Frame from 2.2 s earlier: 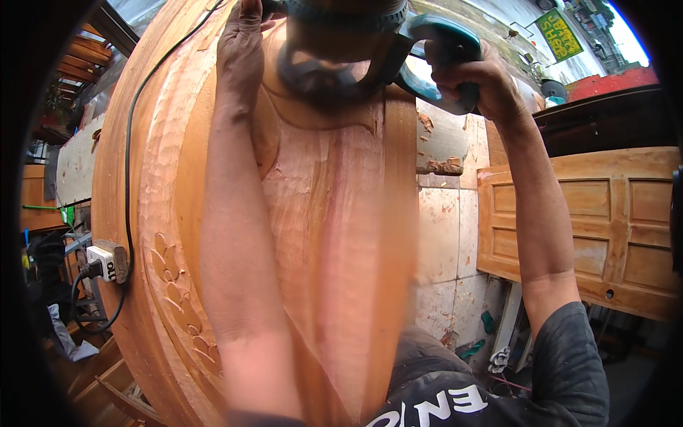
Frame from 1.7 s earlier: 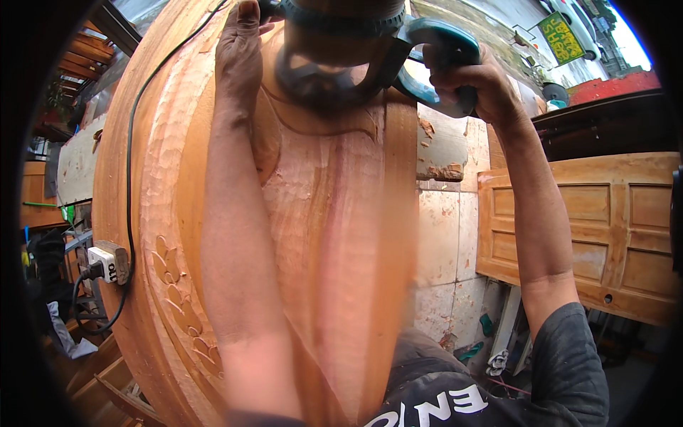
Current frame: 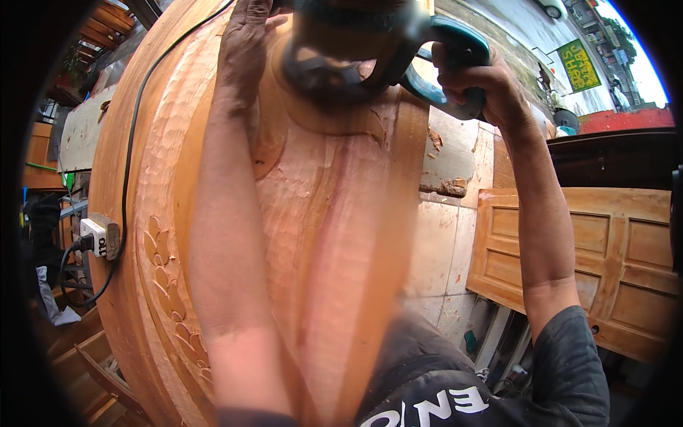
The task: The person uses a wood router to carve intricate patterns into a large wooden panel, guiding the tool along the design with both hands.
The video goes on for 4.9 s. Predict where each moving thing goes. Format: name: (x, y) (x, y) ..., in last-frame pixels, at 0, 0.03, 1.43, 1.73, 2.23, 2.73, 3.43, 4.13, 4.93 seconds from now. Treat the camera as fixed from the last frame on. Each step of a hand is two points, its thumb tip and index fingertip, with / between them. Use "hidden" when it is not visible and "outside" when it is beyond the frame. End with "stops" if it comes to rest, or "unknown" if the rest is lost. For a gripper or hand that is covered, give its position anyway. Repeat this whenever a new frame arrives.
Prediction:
teal and metal wood router: (356, 37) (356, 37) (343, 34) (340, 34) (338, 34) (333, 35) (327, 38) (325, 45) (316, 48)
left hand: outside outside (230, 7)/outside (228, 9)/outside (223, 10)/outside (220, 10)/outside (211, 12)/(226, 2) (207, 21)/(223, 6) (202, 23)/(223, 14)
right hand: (446, 78)/(434, 60) (446, 78)/(434, 61) (436, 73)/(423, 54) (436, 74)/(423, 56) (435, 73)/(421, 55) (432, 73)/(418, 54) (428, 74)/(416, 56) (426, 72)/(414, 57) (423, 73)/(410, 58)

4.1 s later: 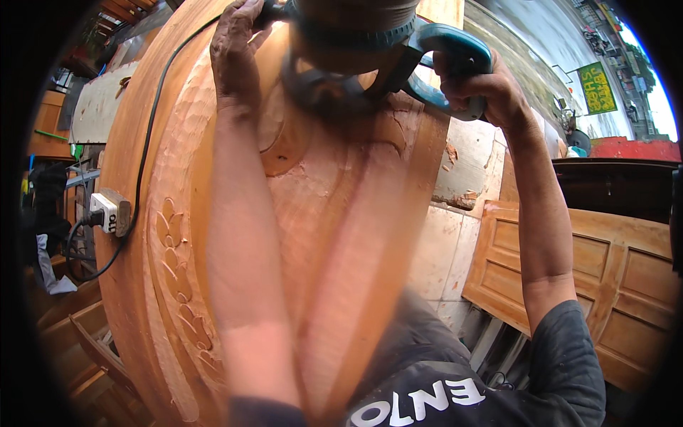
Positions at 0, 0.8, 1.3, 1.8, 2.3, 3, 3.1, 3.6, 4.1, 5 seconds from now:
teal and metal wood router: (355, 49) (347, 52) (349, 53) (354, 57) (357, 61) (359, 62) (358, 63) (356, 62) (349, 64) (345, 49)
left hand: (239, 10)/outside (235, 13)/(255, 5) (223, 29)/(233, 12) (232, 24)/(251, 15) (234, 25)/(253, 17) (239, 23)/(260, 14) (237, 24)/(258, 14) (228, 24)/(247, 12) (228, 22)/(249, 12) (225, 16)/(243, 2)

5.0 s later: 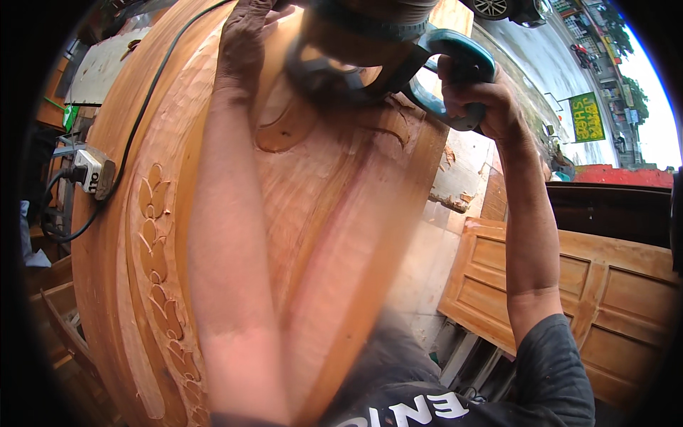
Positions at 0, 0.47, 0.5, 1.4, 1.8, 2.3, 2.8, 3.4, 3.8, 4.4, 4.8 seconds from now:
teal and metal wood router: (367, 41) (367, 38) (367, 38) (367, 31) (368, 27) (367, 27) (366, 28) (364, 23) (364, 17) stops
right hand: (453, 94)/(441, 73) (452, 92)/(442, 73) (452, 91)/(442, 73) (449, 93)/(441, 74) (447, 89)/(439, 68) (445, 85)/(437, 65) (443, 84)/(437, 68) (441, 79)/(432, 60) (438, 75)/(430, 57) (437, 71)/(429, 53) (439, 67)/(432, 53)

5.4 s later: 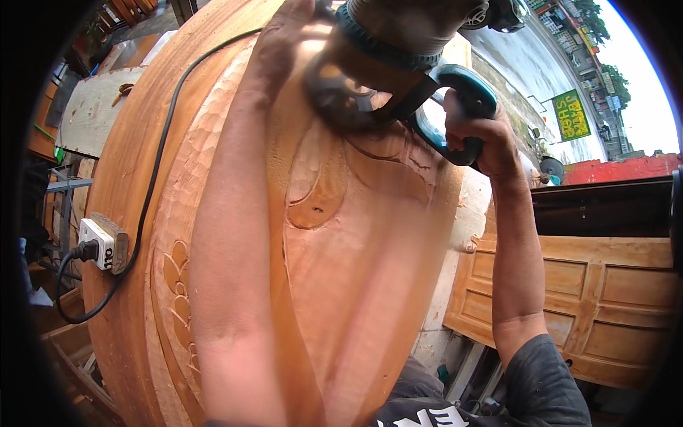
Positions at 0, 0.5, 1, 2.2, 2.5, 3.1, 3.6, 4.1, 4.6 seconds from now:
teal and metal wood router: (387, 62) (387, 62) (388, 59) (391, 54) (393, 53) (393, 52) (396, 50) stops
right hand: (455, 124)/(446, 105) (455, 121)/(446, 104) (457, 119)/(447, 103) (456, 115)/(447, 97) stops

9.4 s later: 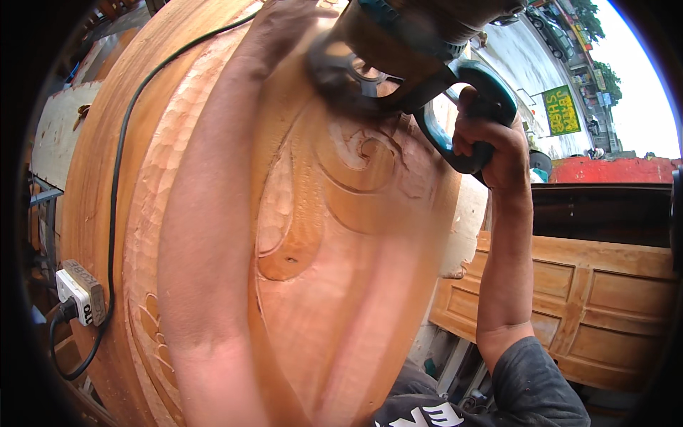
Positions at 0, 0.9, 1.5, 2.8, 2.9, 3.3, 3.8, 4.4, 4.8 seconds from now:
teal and metal wood router: (400, 49) (418, 40) (414, 40) (417, 36) (416, 36) (418, 37) (420, 40) stops
right hand: (467, 124)/(458, 104) (475, 136)/(471, 112) (474, 133)/(467, 106) (474, 130)/(466, 107) (472, 130)/(465, 108) (474, 130)/(466, 102) (475, 130)/(469, 101) (478, 129)/(472, 99) (480, 128)/(473, 98)

